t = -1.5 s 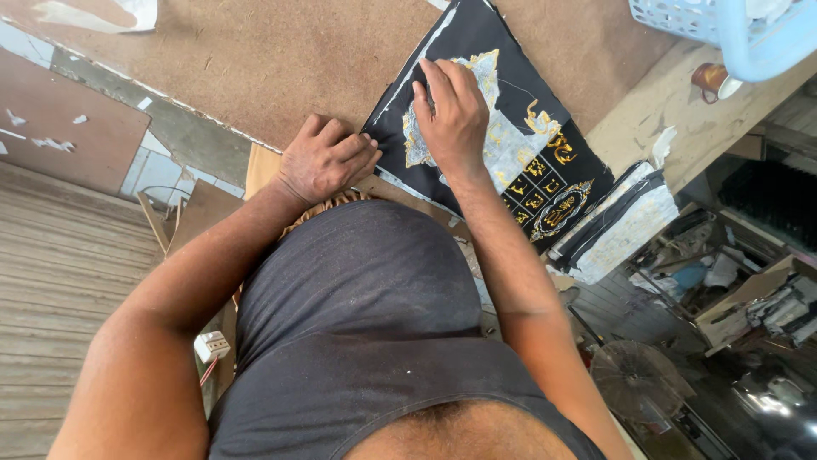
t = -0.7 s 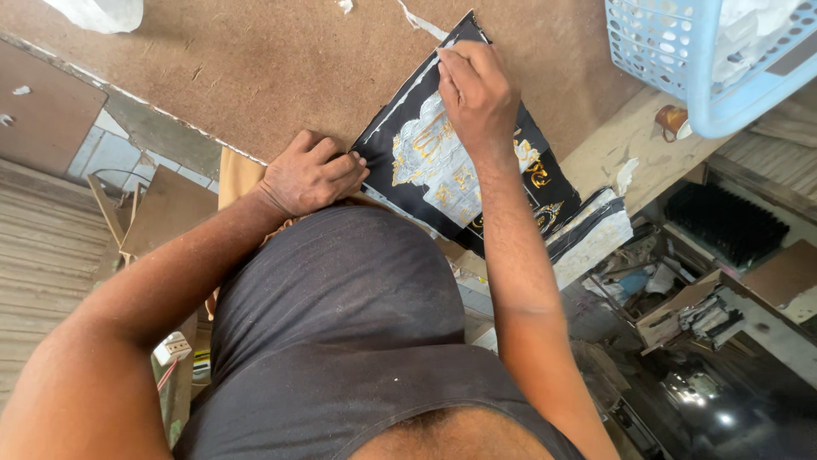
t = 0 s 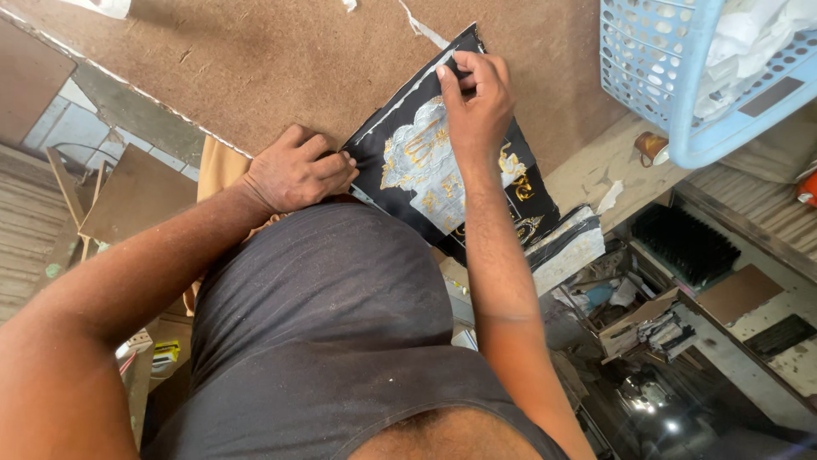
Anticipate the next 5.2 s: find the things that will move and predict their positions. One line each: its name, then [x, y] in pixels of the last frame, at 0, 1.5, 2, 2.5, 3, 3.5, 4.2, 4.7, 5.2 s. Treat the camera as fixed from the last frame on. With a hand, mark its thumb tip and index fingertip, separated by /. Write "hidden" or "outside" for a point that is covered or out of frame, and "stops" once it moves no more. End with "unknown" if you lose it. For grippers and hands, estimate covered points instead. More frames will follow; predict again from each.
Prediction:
black cloth with gold embroidery: [431, 160] [424, 169] [431, 155] [429, 158] [424, 159] [430, 151] [432, 148] [427, 150] [464, 141]
right hand: [445, 68]/[457, 57] [418, 80]/[416, 84] [465, 40]/[472, 21] [448, 44]/[451, 48] [439, 63]/[442, 52] outside [491, 9]/[494, 11] [458, 26]/[462, 28] [362, 114]/[407, 86]

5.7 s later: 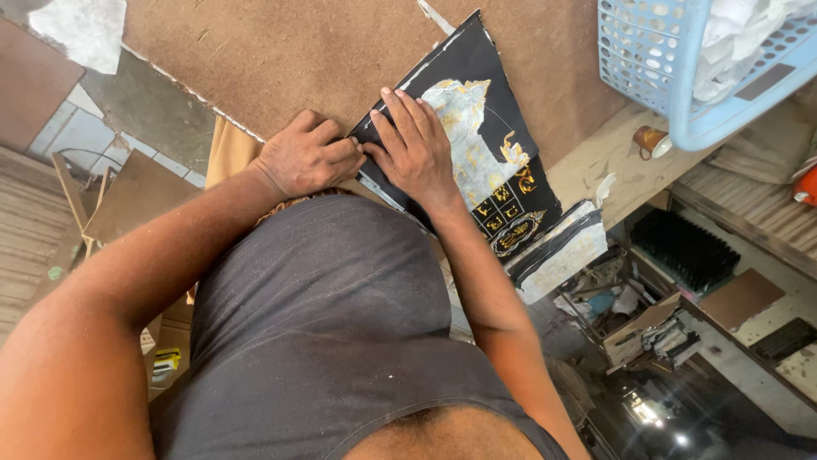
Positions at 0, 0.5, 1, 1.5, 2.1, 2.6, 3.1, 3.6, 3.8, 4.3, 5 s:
black cloth with gold embroidery: [466, 138] [456, 150] [438, 146] [463, 163] [491, 228] [465, 220] stops
black cloth with gold embroidery: hidden hidden hidden [418, 130] [418, 130] [418, 130] [418, 130] [418, 130] [397, 141] [401, 156] [408, 148]
white backing paper strip: hidden hidden hidden hidden hidden hidden hidden [323, 143] [331, 135] [347, 126] [356, 116]
left hand: [353, 165]/[358, 154] [340, 137]/[349, 125] [331, 87]/[321, 93] [437, 183]/[435, 135] [481, 255]/[494, 235] [444, 244]/[473, 232] [446, 229]/[477, 218] [225, 44]/[250, 40] [240, 66]/[255, 61] [313, 163]/[331, 143] [321, 157]/[330, 139]
right hand: [371, 137]/[389, 106] [354, 189]/[376, 159] [363, 161]/[368, 159] [431, 227]/[430, 218] [504, 247]/[507, 246] [467, 238]/[497, 238] [457, 246]/[481, 248] [313, 167]/[337, 147] [328, 148]/[334, 151] [341, 132]/[352, 153] [359, 122]/[363, 128]

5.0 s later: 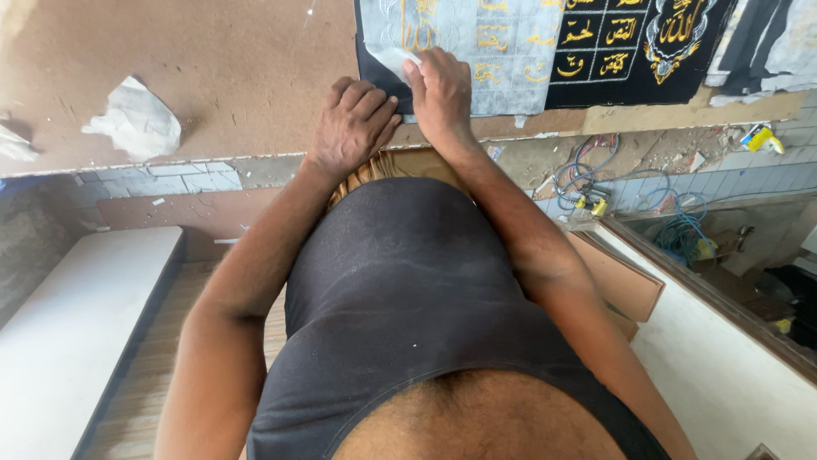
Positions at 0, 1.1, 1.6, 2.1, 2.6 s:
black cloth with gold embroidery: [466, 32] [459, 40] [462, 24] [461, 9] [466, 8]
white backing paper strip: [396, 60] [430, 88] [487, 72] [567, 80] [525, 107]
left hand: [399, 118]/[393, 98] [439, 75]/[426, 15] [446, 79]/[435, 11] [452, 77]/[435, 7] [455, 64]/[432, 9]
right hand: [403, 62]/[411, 62] [454, 99]/[454, 91] [474, 95]/[517, 65] [564, 71]/[602, 50] [567, 89]/[573, 83]

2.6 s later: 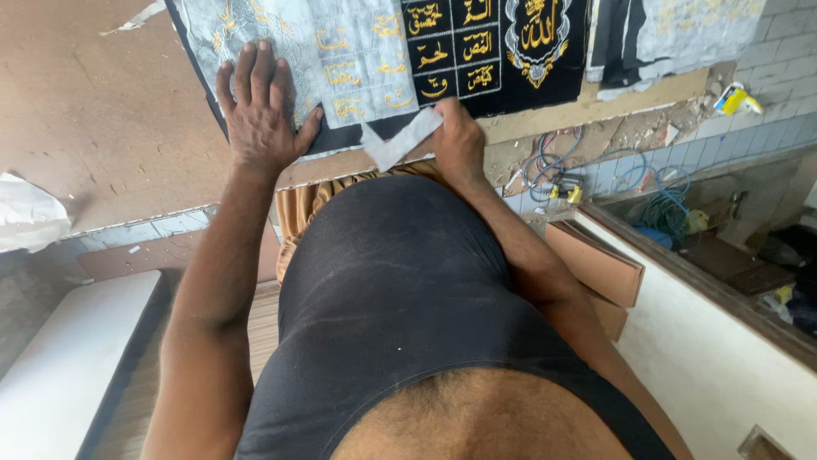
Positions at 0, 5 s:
white backing paper strip: [401, 141] outside
right hand: [439, 120]/[441, 113] outside

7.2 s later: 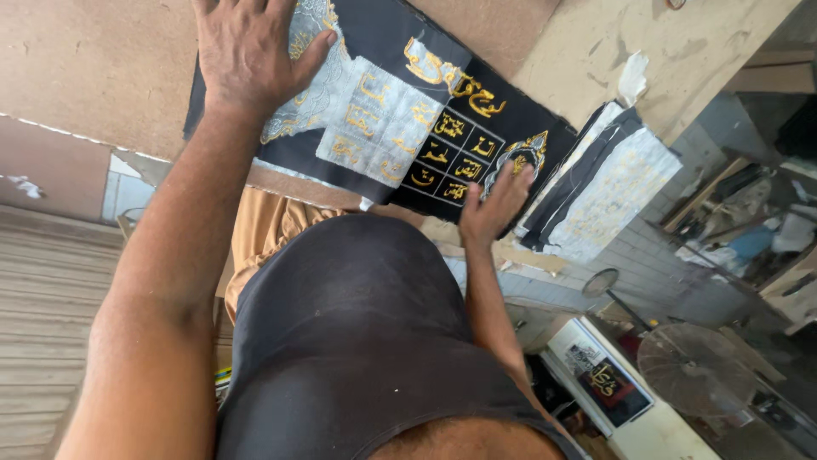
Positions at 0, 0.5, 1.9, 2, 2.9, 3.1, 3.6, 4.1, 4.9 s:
black cloth with gold embroidery: [342, 92] [340, 89] [367, 86] [366, 80] [360, 74] [460, 98] [456, 135] [480, 136] [480, 136]
left hand: [316, 42]/outside outside [237, 87]/[237, 77] [234, 85]/[232, 74] [367, 115]/[339, 71] [462, 170]/[478, 128] [445, 166]/[464, 123] [443, 178]/[471, 144] [219, 43]/outside
right hand: [474, 179]/[516, 158] [376, 170]/[407, 146] [325, 156]/[334, 156] [328, 148]/[336, 153] [374, 194]/[381, 165] [484, 191]/[482, 144] [504, 178]/[515, 175] [467, 200]/[499, 185] [248, 97]/[267, 95]

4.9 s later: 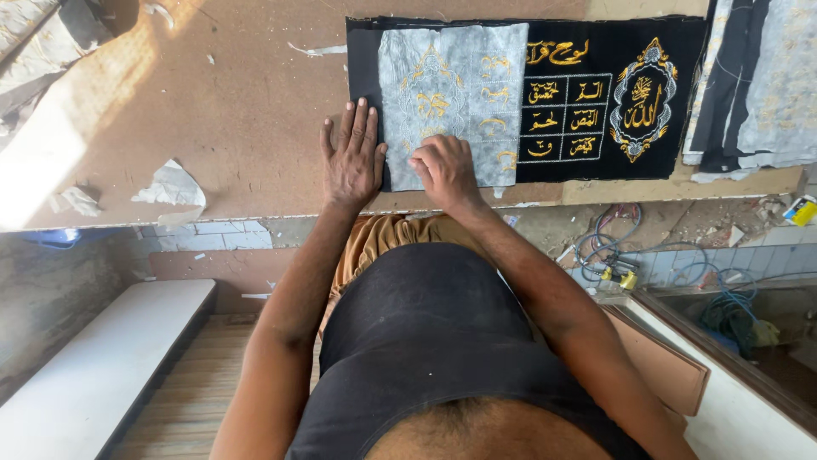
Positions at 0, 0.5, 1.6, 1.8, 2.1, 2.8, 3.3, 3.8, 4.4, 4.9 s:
black cloth with gold embroidery: [437, 105] [436, 104] [430, 99] [410, 106] [423, 103] [430, 99] [430, 103] stops
small white backing paper scrap: hidden hidden hidden hidden hidden [469, 152] [512, 172] [462, 146] [458, 152] [464, 156]
left hand: [381, 144]/[370, 111] [381, 145]/[370, 110] [416, 143]/[370, 101] [419, 139]/[379, 95] [423, 141]/[384, 94] [442, 145]/[434, 94] [444, 148]/[435, 97] stops
right hand: [406, 167]/[415, 159] [426, 151]/[434, 154] [460, 168]/[452, 152] [415, 193]/[423, 186] [462, 175]/[467, 176] [480, 162]/[491, 151] [524, 169]/[546, 157] [594, 179]/[600, 187] [447, 162]/[451, 154] [459, 164]/[454, 156]

